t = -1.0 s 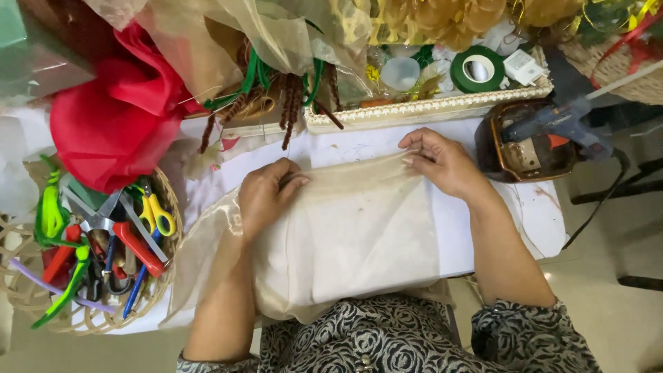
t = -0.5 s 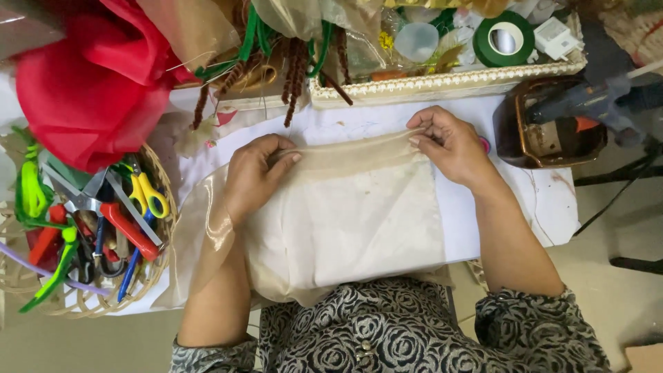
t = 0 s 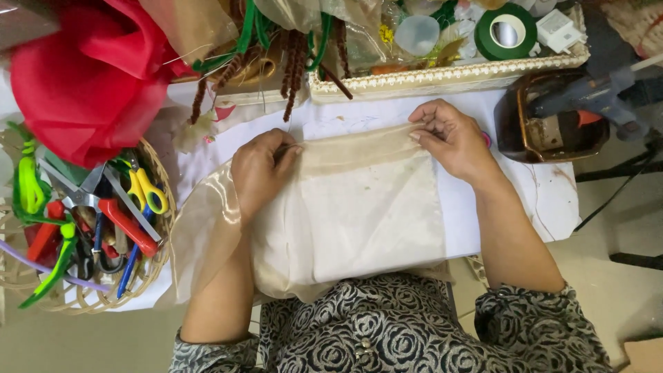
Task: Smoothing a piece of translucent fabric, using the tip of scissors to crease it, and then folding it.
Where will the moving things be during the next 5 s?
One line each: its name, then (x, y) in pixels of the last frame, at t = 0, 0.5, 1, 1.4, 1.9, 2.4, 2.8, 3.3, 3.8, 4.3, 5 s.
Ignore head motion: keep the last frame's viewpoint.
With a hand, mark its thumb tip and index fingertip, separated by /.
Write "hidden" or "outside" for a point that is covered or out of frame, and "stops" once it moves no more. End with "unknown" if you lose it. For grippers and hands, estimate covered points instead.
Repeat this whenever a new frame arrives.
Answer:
translucent beige fabric: (337, 209) (337, 213) (336, 213) (336, 213) (337, 213) (338, 215) (338, 221) (338, 221) (329, 221) stops
left hand: (298, 148)/(292, 148) (294, 153)/(293, 150) (293, 154)/(290, 147) (294, 154)/(292, 145) (294, 156)/(294, 143) (299, 167)/(301, 147) (302, 173)/(315, 162) (304, 168)/(312, 165) (316, 169)/(318, 170) (320, 180)/(328, 172) (339, 182)/(339, 161)
right hand: (418, 138)/(415, 118) (419, 143)/(417, 126) (421, 144)/(420, 125) (419, 145)/(419, 126) (417, 144)/(404, 138) (419, 155)/(402, 149) (421, 159)/(397, 153) (419, 158)/(398, 155) (418, 159)/(399, 157) (424, 163)/(398, 157) (423, 165)/(399, 157)

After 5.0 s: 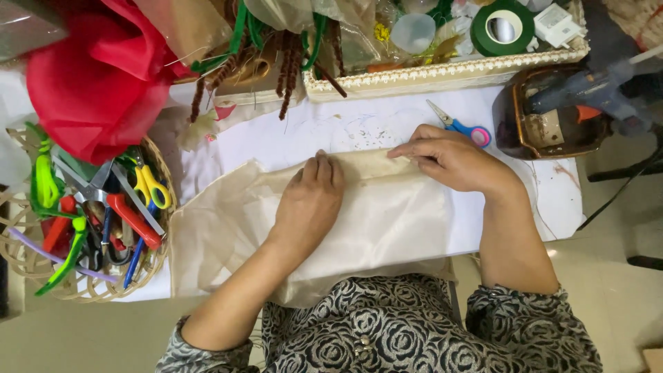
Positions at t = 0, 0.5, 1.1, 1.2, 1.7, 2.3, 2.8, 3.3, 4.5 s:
left hand: (334, 179)/(334, 158) (376, 203)/(348, 153) (380, 206)/(348, 156) (381, 209)/(348, 157) (397, 211)/(383, 151) (396, 212)/(388, 153) stops
right hand: (418, 162)/(394, 155) (416, 162)/(392, 153) (416, 161)/(392, 153) (416, 161)/(392, 153) (416, 161)/(393, 153) (422, 156)/(402, 129) (428, 155)/(421, 130) (402, 191)/(415, 148) (479, 151)/(472, 126)

